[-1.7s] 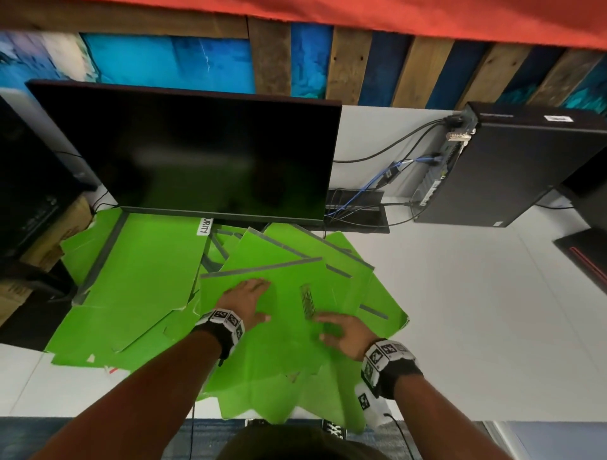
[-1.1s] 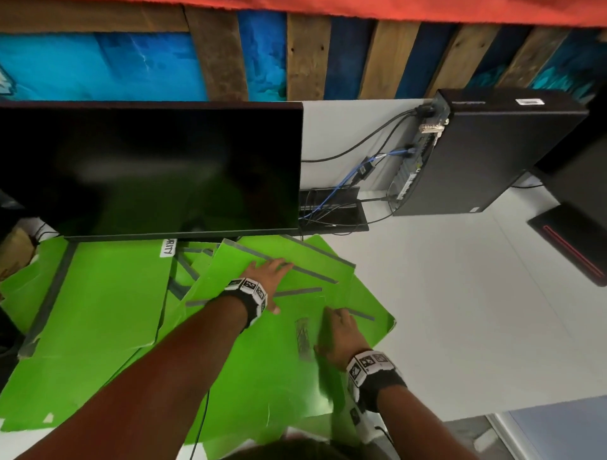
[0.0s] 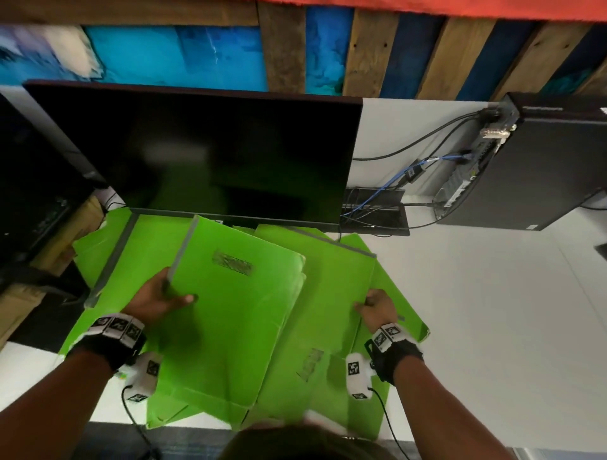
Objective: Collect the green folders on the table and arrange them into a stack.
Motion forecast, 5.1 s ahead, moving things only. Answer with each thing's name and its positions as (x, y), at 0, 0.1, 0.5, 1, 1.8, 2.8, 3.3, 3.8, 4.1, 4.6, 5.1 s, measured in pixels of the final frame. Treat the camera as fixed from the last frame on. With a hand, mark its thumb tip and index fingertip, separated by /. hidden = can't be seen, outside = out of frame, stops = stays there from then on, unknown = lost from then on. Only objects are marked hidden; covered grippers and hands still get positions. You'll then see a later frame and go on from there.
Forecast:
green folder with faint scribble: (230, 313) (215, 314) (182, 323) (174, 333) (164, 292) (182, 315) (212, 323) (205, 329) (182, 330) (173, 332) (171, 332)
plain light green folder: (322, 289) (324, 291) (313, 339) (283, 344) (309, 250) (248, 342) (221, 329) (212, 329) (186, 330) (175, 333) (172, 332)
plain green folder with grey spine: (352, 267) (352, 267) (352, 267) (352, 267) (352, 267) (352, 267) (352, 267) (342, 344) (340, 348) (304, 327) (324, 304)
left hand: (199, 300)/(187, 279) (181, 306)/(174, 284) (153, 312)/(139, 297) (135, 320)/(128, 313) (123, 282)/(110, 268) (187, 302)/(171, 285) (163, 298)/(162, 292) (165, 303)/(145, 284) (138, 307)/(120, 282) (133, 308)/(127, 298) (134, 307)/(130, 301)
right hand: (354, 304)/(357, 301) (369, 301)/(372, 291) (383, 299)/(379, 287) (326, 305)/(350, 291) (359, 230)/(350, 201) (311, 322)/(358, 302) (268, 313)/(288, 292) (314, 295)/(322, 272) (353, 321)/(380, 303) (332, 280)/(369, 255) (356, 308)/(388, 303)

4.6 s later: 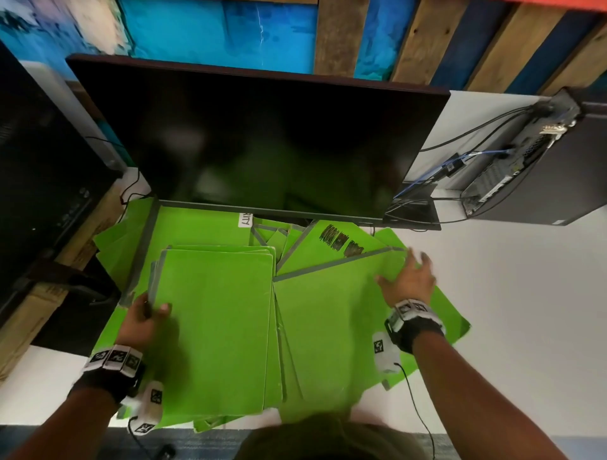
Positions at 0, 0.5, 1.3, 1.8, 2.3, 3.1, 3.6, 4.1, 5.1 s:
green folder with faint scribble: (209, 330) (209, 331) (201, 320) (203, 323) (220, 321) (251, 327) (238, 323) (237, 324) (229, 324)
plain light green folder: (211, 332) (210, 331) (201, 320) (203, 323) (222, 321) hidden hidden hidden hidden
plain green folder with grey spine: (337, 322) (355, 299) (335, 284) (326, 285) (359, 323) (239, 315) (234, 319) (237, 334) (221, 330)
plain bright green folder: hidden hidden hidden hidden (300, 257) (300, 257) (364, 274) (360, 272) (349, 319)
left hand: (168, 306)/(160, 296) (170, 306)/(165, 299) (160, 296)/(152, 285) (159, 294)/(149, 283) (178, 294)/(167, 275) (212, 301)/(194, 277) (194, 292)/(190, 291) (193, 296)/(183, 297) (193, 297)/(185, 294)
right hand: (375, 276)/(412, 251) (397, 304)/(427, 298) (358, 295)/(390, 287) (370, 275)/(381, 284) (405, 303)/(406, 304) (297, 285)/(312, 276) (362, 306)/(380, 291) (390, 285)/(390, 291) (393, 310)/(402, 310)

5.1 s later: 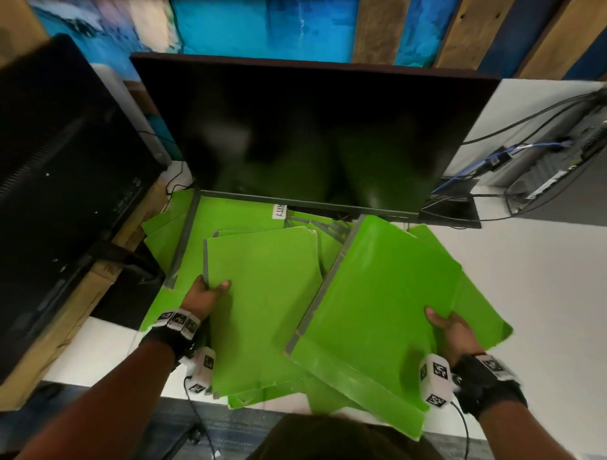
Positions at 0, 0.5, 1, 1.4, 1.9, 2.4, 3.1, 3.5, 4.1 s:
green folder with faint scribble: (261, 311) (270, 315) (269, 323) (269, 322) (267, 324) (266, 324) (270, 325) (266, 324) (261, 327)
plain bright green folder: (379, 313) (286, 306) (270, 321) (271, 322) (267, 323) (267, 322) (270, 323) (263, 319) (251, 319)
green folder labelled SECURITY: (351, 338) (351, 338) (351, 293) (356, 296) (362, 307) (361, 304) (419, 293) (389, 293) (357, 301)
left hand: (229, 283)/(221, 280) (229, 277)/(220, 281) (237, 296)/(220, 286) (237, 297)/(227, 289) (236, 297)/(219, 287) (238, 298)/(220, 288) (225, 291)/(225, 291) (214, 271)/(221, 295) (210, 284)/(219, 290)
right hand: (427, 306)/(436, 307) (318, 287)/(341, 260) (368, 294)/(400, 285) (386, 305)/(416, 310) (395, 328)/(415, 333) (407, 323)/(419, 336) (490, 245)/(489, 233) (361, 220)/(344, 199) (338, 232)/(331, 205)

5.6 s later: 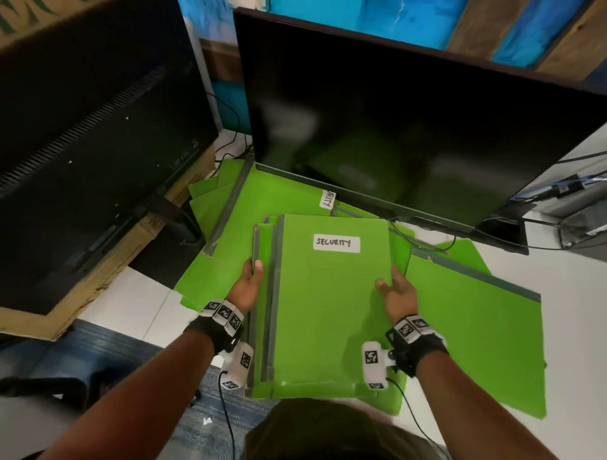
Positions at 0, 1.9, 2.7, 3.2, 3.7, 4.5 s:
green folder with faint scribble: (318, 308) (288, 288) stops
green folder labelled SECURITY: (330, 304) (290, 284) stops
green folder with wide grey spine: (474, 327) (503, 374) (473, 370) (486, 337) (477, 337) (531, 367)
right hand: (379, 281)/(391, 262) (476, 395)/(527, 408) (498, 358)/(538, 388) (506, 319)/(540, 311) (501, 317)/(523, 311) (582, 367)/(586, 353)

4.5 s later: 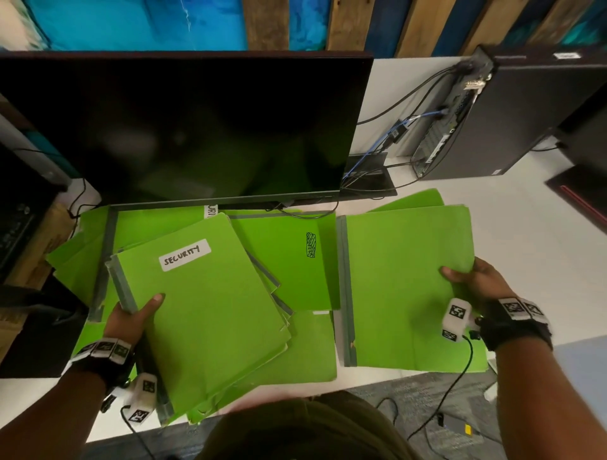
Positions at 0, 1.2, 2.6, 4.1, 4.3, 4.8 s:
green folder with faint scribble: (201, 313) (208, 315) (190, 327) (195, 323) (197, 323) (203, 349)
green folder with wide grey spine: (408, 287) (217, 312) (189, 324) (193, 321) (195, 319) (205, 368)
bright green folder with black scribble: (289, 261) (289, 261) (315, 267) (373, 269) (368, 234) (162, 250)
left hand: (161, 297)/(145, 303) (146, 295)/(141, 298) (144, 311)/(125, 293) (149, 311)/(139, 298) (151, 309)/(140, 297) (140, 323)/(134, 318)
right hand: (442, 269)/(443, 257) (239, 267)/(265, 255) (357, 286)/(373, 279) (420, 253)/(429, 243) (402, 218)/(405, 197) (239, 212)/(232, 202)

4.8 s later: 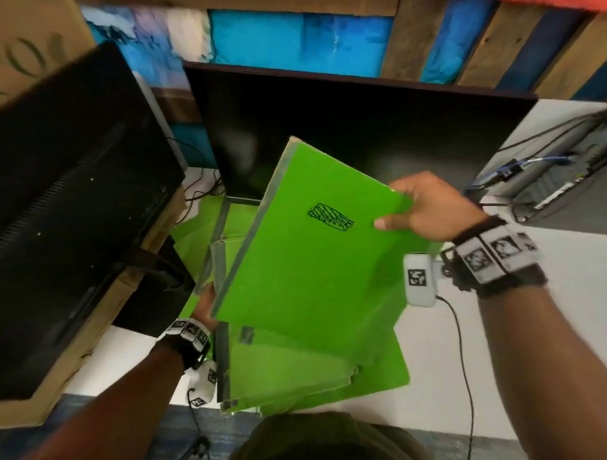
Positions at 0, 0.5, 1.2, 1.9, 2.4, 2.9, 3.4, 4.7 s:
green folder with faint scribble: (280, 346) (265, 344) (268, 325) (272, 320) (273, 324) (277, 327) (276, 324) (278, 323)
green folder with wide grey spine: (280, 365) (255, 378) hidden hidden hidden hidden hidden hidden
bright green folder with black scribble: (318, 251) (293, 276) (288, 310) (273, 314) (274, 319) stops
green folder labelled IT: (370, 260) (370, 260) (370, 260) (359, 257) (364, 270) (399, 280) (471, 297) (469, 309)
left hand: (231, 307)/(227, 301) (228, 313)/(228, 293) (232, 289)/(227, 282) (243, 303)/(224, 283) (241, 306)/(222, 284) (251, 307)/(226, 287) (248, 307)/(228, 289) (248, 306)/(248, 286)
right hand: (372, 228)/(372, 218) (341, 245)/(336, 204) (321, 260)/(314, 229) (343, 249)/(360, 236) (375, 296)/(382, 294) (441, 310)/(445, 304) (514, 344)/(524, 340) (504, 328)/(522, 338)

